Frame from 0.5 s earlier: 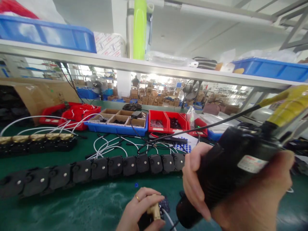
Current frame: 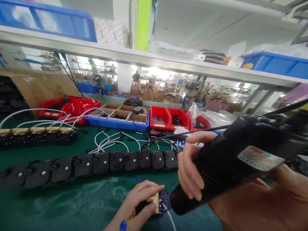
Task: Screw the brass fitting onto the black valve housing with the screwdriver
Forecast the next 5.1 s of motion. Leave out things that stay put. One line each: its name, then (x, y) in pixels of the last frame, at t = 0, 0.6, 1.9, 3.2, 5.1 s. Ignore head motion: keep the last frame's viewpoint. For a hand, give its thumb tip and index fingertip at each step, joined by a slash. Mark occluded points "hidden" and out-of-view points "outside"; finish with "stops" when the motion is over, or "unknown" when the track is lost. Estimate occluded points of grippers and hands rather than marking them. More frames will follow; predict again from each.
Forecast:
black electric screwdriver: (231, 164) (219, 171) (203, 169) (202, 187) hidden
black valve housing with brass fitting and white cable: (154, 204) (154, 206) (155, 206) (157, 206) (166, 209)
left hand: (157, 205)/(165, 188) (159, 206)/(167, 199) (158, 202)/(167, 201) (163, 202)/(157, 199) (172, 205)/(178, 197)

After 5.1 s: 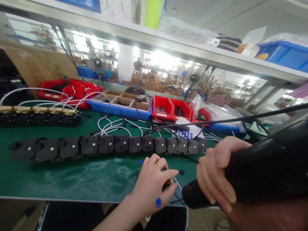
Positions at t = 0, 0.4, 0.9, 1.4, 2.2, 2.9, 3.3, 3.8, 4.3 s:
black electric screwdriver: hidden (247, 164) (231, 170) (238, 163) (223, 158) (208, 147) (209, 147) (235, 155) (219, 156)
black valve housing with brass fitting and white cable: (167, 185) (162, 184) (144, 182) (152, 181) (151, 181) (151, 181) (152, 182) (155, 181) (154, 181)
left hand: (172, 182)/(178, 176) (166, 169)/(159, 183) (139, 180)/(140, 187) (152, 191)/(147, 185) (152, 185)/(154, 176) (157, 181)/(157, 181) (157, 181)/(157, 182) (158, 179)/(160, 157) (161, 179)/(159, 176)

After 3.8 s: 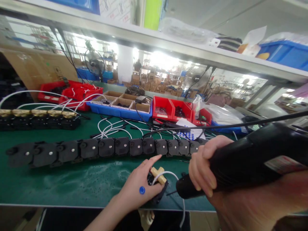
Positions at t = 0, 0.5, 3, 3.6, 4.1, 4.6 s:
black electric screwdriver: (243, 162) (226, 163) (168, 123) (173, 123) stops
black valve housing with brass fitting and white cable: (157, 185) (156, 186) hidden hidden (170, 175) (171, 174)
left hand: (160, 184)/(162, 160) (163, 184)/(161, 180) unknown

